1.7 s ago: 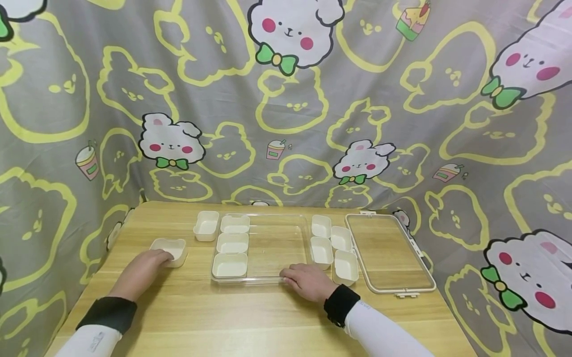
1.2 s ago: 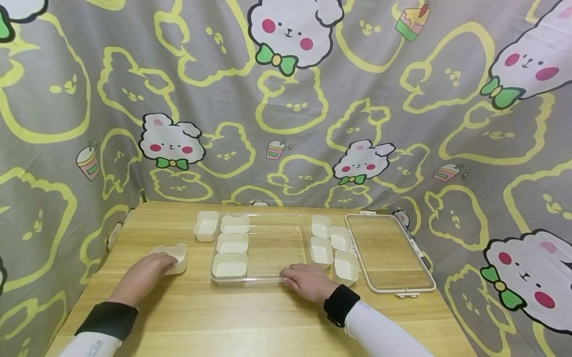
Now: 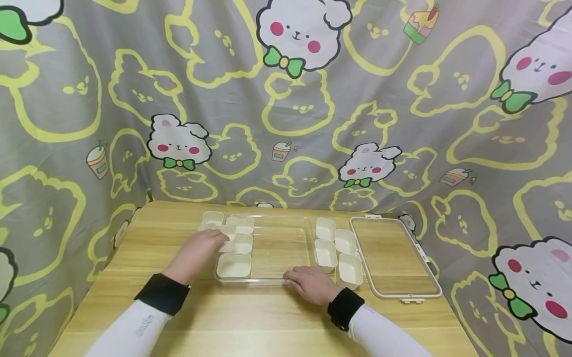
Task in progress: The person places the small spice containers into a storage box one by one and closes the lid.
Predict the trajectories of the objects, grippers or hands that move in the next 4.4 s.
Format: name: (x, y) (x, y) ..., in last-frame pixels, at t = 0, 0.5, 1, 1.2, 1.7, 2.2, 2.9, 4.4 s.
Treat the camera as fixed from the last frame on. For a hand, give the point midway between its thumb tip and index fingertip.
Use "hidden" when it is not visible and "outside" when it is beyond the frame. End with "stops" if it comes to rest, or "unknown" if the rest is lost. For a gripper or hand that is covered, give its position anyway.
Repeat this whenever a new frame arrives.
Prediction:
small white spice container: (219, 238) (244, 231) (256, 225) (260, 225) (268, 227) (267, 229) stops
left hand: (224, 245) (246, 238) (257, 234) (261, 233) (269, 234) (270, 234) (268, 241) (265, 238)

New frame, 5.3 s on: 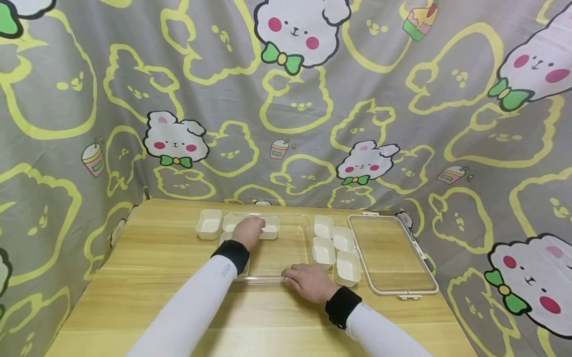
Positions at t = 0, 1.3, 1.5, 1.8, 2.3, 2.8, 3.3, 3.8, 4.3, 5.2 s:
small white spice container: (208, 224) (210, 220) (210, 220) (209, 220) (204, 226) (197, 235) (196, 235) (197, 234) (198, 235) (210, 223)
left hand: (262, 232) (216, 228) (215, 230) (213, 231) (207, 238) (200, 248) (201, 244) (203, 240) (201, 244) (213, 235)

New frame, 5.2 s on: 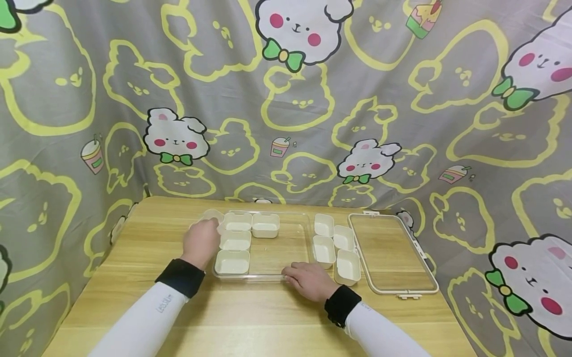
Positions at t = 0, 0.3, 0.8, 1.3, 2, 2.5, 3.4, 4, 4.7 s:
small white spice container: (210, 221) (227, 218) (251, 220) (269, 231) (268, 240) stops
left hand: (213, 233) (229, 230) (251, 232) (266, 243) (262, 249) (262, 252) (265, 251) (236, 237) (215, 247)

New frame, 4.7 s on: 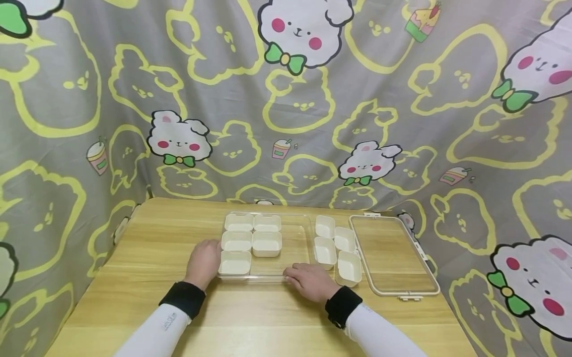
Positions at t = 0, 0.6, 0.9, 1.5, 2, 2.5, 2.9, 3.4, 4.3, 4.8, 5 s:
small white spice container: (349, 268) (349, 268) (349, 268) (347, 269) (348, 269) (347, 269) (348, 272) (346, 277) (347, 279) (347, 266) (341, 252)
right hand: (287, 282) (287, 283) (295, 272) (343, 263) (361, 273) (362, 282) (356, 288) (344, 292) (348, 292) (348, 278) (343, 263)

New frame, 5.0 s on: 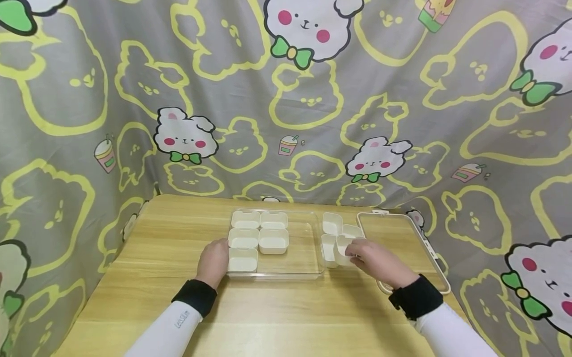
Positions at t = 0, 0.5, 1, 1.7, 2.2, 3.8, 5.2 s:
small white spice container: (349, 251) (327, 227) (312, 218) (302, 223) stops
right hand: (351, 262) (327, 237) (311, 226) (299, 229) (300, 231) (300, 231) (336, 245)

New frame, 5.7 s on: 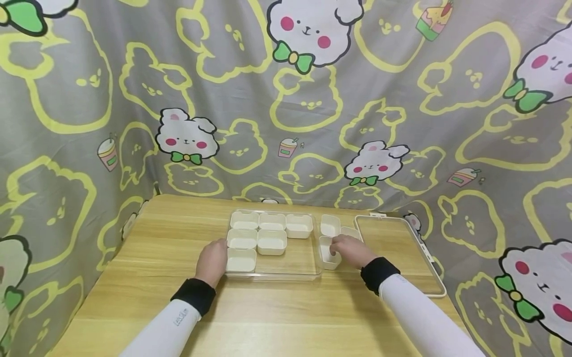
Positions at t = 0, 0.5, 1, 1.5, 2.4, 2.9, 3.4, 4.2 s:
small white spice container: (330, 254) (330, 258) (335, 265) (338, 267) (337, 246) (319, 236) (309, 236) (301, 240)
right hand: (340, 255) (346, 263) (345, 279) (343, 279) (341, 255) (322, 243) (314, 240) (306, 245)

